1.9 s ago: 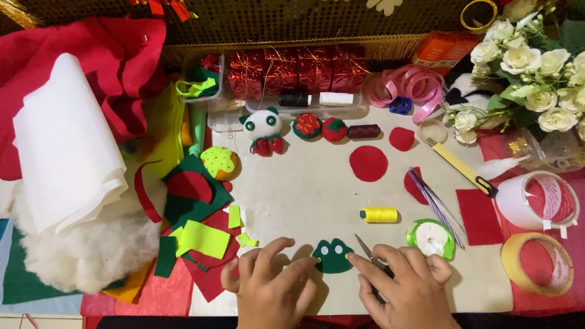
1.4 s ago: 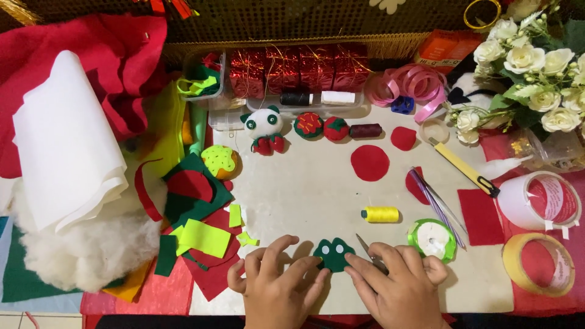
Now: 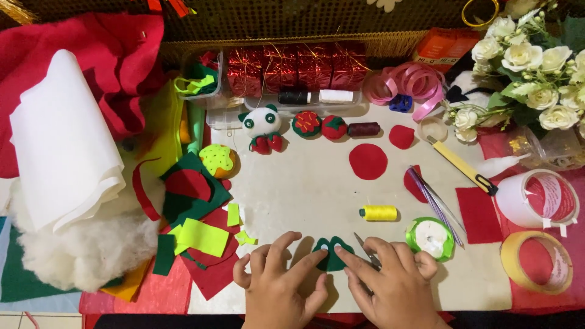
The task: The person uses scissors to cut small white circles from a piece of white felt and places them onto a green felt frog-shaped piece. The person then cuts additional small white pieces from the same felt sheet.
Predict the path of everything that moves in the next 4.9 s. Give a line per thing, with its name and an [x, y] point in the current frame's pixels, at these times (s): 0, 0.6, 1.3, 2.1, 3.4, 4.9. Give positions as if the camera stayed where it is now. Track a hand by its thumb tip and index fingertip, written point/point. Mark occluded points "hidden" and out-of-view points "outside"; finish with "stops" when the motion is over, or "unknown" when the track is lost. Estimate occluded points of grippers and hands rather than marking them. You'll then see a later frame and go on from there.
left hand: [327, 273]/[322, 253] [327, 274]/[323, 253] [326, 277]/[324, 246] [309, 273]/[314, 268] [220, 273]/[246, 281] [286, 263]/[273, 237]
right hand: [351, 271]/[339, 249] [350, 271]/[338, 246] [356, 274]/[341, 243] [371, 270]/[352, 259] [460, 279]/[469, 266] [427, 279]/[442, 265]

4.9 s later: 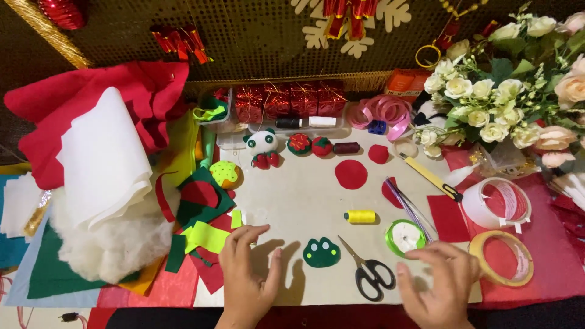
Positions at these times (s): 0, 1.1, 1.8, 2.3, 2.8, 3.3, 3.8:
left hand: [279, 250]/[268, 229] [302, 259]/[305, 249] [296, 253]/[286, 265] [295, 253]/[289, 265] [297, 254]/[286, 268] [307, 257]/[300, 260] [391, 323]/[381, 313]
right hand: [399, 265]/[411, 253] [345, 247]/[342, 242] [498, 229]/[520, 197] [513, 224]/[509, 215] [517, 226]/[520, 226] [517, 225]/[517, 220] outside/[392, 289]

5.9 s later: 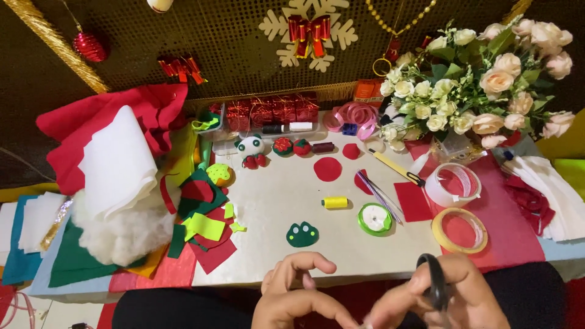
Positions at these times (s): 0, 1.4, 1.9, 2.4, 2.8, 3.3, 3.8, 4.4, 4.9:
black-handled scissors: hidden [375, 324] [369, 323] [383, 263] [343, 217] [357, 215] [369, 212] [340, 230] [319, 232]
green felt frog face: [303, 235] [303, 235] [303, 235] [303, 235] [300, 232] [309, 237] [310, 227] [305, 220] [299, 223]
small piece of white tape: [362, 325] [316, 296] [284, 261] [294, 240] hidden hidden hidden hidden [260, 206]
left hand: [357, 322]/[356, 327] [335, 312]/[317, 296] [326, 298]/[285, 256] [317, 282]/[294, 246] [289, 237]/[271, 219] [300, 229]/[298, 216] [301, 230]/[288, 224] [296, 227]/[293, 215] [285, 209]/[261, 209]

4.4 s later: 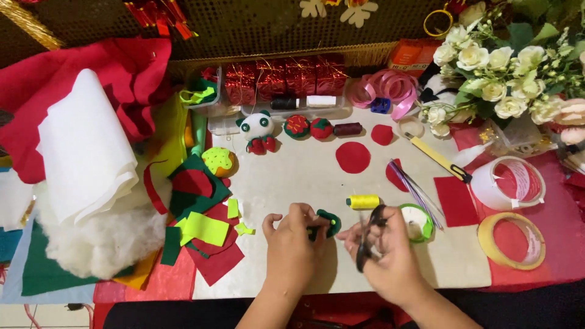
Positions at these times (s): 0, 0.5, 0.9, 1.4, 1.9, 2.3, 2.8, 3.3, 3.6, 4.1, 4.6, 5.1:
black-handled scissors: [367, 235] [339, 232] [456, 277] outside outside outside outside outside outside outside [471, 297] [375, 231]
small piece of white tape: hidden [275, 215] hidden hidden hidden hidden hidden hidden [310, 323] [305, 312] [316, 312] [282, 235]
left hand: [315, 232]/[312, 220] [307, 220]/[276, 220] [335, 308]/[275, 306] outside outside outside outside outside outside/[322, 327] outside/[320, 319] outside/[325, 317] [296, 249]/[285, 238]
right hand: [349, 246]/[365, 223] [344, 250]/[350, 221] [388, 305]/[408, 251] outside outside outside outside/[439, 328] outside/[487, 321] outside/[476, 306] outside/[468, 307] [407, 317]/[440, 262] [377, 256]/[390, 219]

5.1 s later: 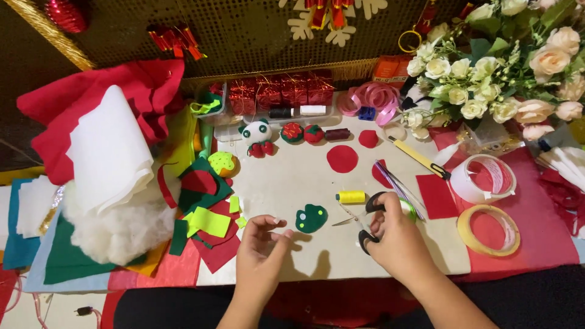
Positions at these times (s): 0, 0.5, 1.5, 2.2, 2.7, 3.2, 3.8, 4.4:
black-handled scissors: [361, 220] [349, 226] [360, 246] [356, 247] [351, 286] [350, 287] [350, 287] [347, 283]
small piece of white tape: [276, 220] [304, 239] [318, 259] [317, 264] [301, 258] stops
left hand: [288, 232]/[279, 223] [284, 248]/[301, 241] [317, 260]/[315, 258] [316, 269]/[311, 266] [301, 263]/[297, 260] stops
right hand: [363, 242]/[374, 209] [325, 242]/[345, 212] [326, 264]/[350, 230] [322, 271]/[340, 236] [345, 309]/[364, 287] [346, 311]/[368, 287] [343, 315]/[371, 286] [338, 311]/[373, 287]

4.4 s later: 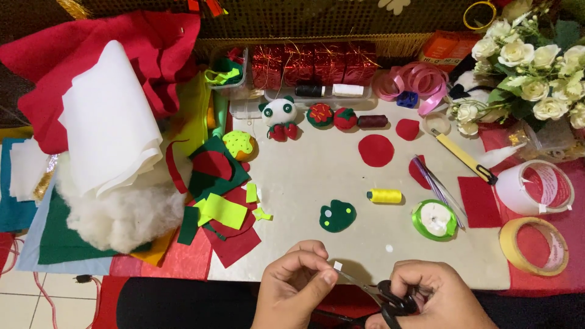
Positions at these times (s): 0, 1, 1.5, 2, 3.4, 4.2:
black-handled scissors: [378, 295] [380, 310] [414, 271] [425, 237] [437, 224] [494, 326]
small piece of white tape: [337, 266] [358, 264] [369, 263] [383, 239] [386, 233] hidden
left hand: [336, 272]/[331, 270] [315, 252]/[312, 263] [340, 268]/[339, 272] [298, 227]/[299, 228] [342, 224]/[325, 215] outside/[336, 316]
right hand: [367, 325]/[410, 304] [382, 318]/[371, 309] [372, 271]/[410, 248] [386, 245]/[414, 218] [392, 235]/[419, 211] outside/[430, 298]

